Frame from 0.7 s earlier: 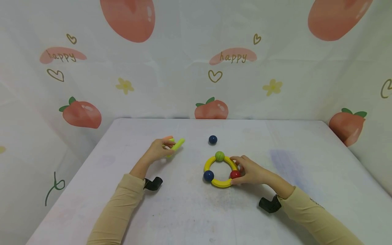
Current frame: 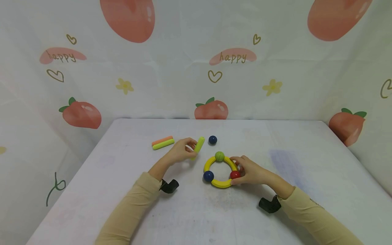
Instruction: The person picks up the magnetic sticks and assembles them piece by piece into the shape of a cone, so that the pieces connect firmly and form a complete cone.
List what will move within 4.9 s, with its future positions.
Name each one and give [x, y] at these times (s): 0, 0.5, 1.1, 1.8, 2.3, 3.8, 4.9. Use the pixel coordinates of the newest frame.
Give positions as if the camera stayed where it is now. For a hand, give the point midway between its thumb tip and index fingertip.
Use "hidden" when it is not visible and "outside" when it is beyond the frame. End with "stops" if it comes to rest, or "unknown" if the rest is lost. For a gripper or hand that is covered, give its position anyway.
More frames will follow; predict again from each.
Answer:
lime green magnetic stick: [198, 146] [211, 145] [219, 144] [220, 145] stops
left hand: [195, 150] [209, 150] [217, 147] [218, 148] [206, 146] [162, 138] [160, 148]

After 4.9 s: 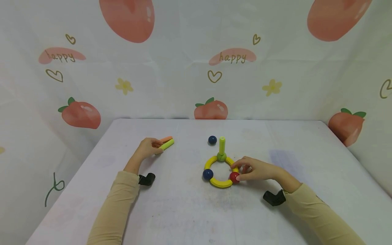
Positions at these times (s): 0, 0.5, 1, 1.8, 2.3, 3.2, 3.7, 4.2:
lime green magnetic stick: [165, 146] [172, 146] [178, 147] [196, 148] [202, 149] [205, 150] stops
left hand: [160, 148] [167, 148] [174, 150] [194, 153] [200, 153] [204, 154] stops

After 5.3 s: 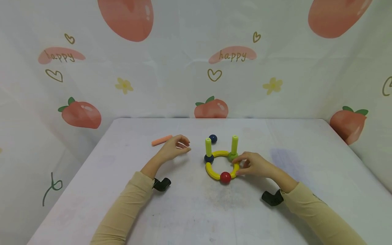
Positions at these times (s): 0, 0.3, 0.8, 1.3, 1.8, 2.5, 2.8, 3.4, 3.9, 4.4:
orange magnetic stick: [162, 140] [162, 140] [162, 140] [163, 140] [163, 141] [173, 140] [179, 140] [193, 148] [204, 156] [211, 161]
left hand: [187, 147] [177, 143] [164, 138] [157, 140] [157, 143] [166, 144] [173, 145] [190, 154] [202, 163] [212, 166]

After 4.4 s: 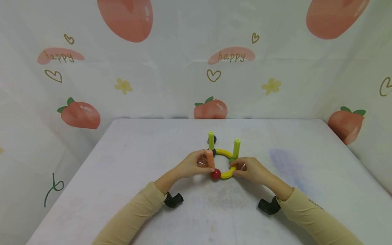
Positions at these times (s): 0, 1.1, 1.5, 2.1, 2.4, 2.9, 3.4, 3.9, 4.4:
yellow magnetic ring with three balls: [220, 164] [220, 164] [220, 164] [217, 163] [211, 163] [203, 162] stops
lime green magnetic stick: [236, 149] [236, 149] [236, 149] [232, 151] [225, 154] [216, 156] stops
lime green magnetic stick: [211, 141] [211, 141] [211, 141] [210, 139] [207, 138] [202, 137] stops
orange magnetic stick: [210, 160] [216, 165] [216, 165] [206, 162] [197, 159] [187, 156] [185, 153] stops
left hand: [211, 166] [216, 171] [217, 173] [208, 170] [198, 168] [190, 165] [185, 163] stops
right hand: [230, 172] [230, 172] [230, 172] [227, 174] [229, 175] [228, 159] [219, 145] [211, 139] [210, 141]

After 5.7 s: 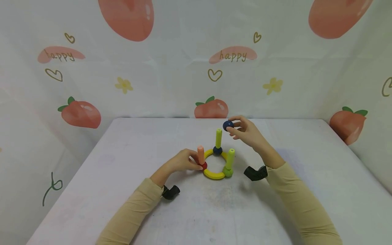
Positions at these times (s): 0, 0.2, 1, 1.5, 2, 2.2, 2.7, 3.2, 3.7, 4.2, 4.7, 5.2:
lime green magnetic stick: [219, 139] [221, 139] [222, 141] [223, 142] [222, 144] [221, 145] stops
orange magnetic stick: [201, 155] [204, 156] [207, 157] [206, 157] [210, 156] [212, 155] stops
dark blue magnetic ball: [228, 125] [225, 125] [224, 128] [226, 130] [224, 135] [223, 137] [221, 139] stops
left hand: [200, 167] [203, 168] [206, 169] [205, 158] [211, 156] [214, 154] [215, 154] [215, 154] [213, 154] stops
right hand: [226, 125] [224, 124] [222, 128] [225, 130] [222, 135] [222, 136] [220, 139] [219, 141] [232, 148] [233, 159] [226, 157] [225, 157]

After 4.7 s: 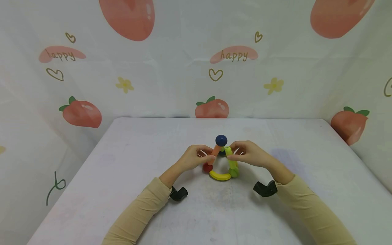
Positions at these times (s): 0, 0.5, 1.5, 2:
yellow magnetic ring with three balls: [221, 165] [221, 165] [222, 162] [221, 156]
lime green magnetic stick: [231, 157] [230, 158] [231, 154] [230, 149]
right hand: [227, 157] [226, 157] [226, 152] [226, 145]

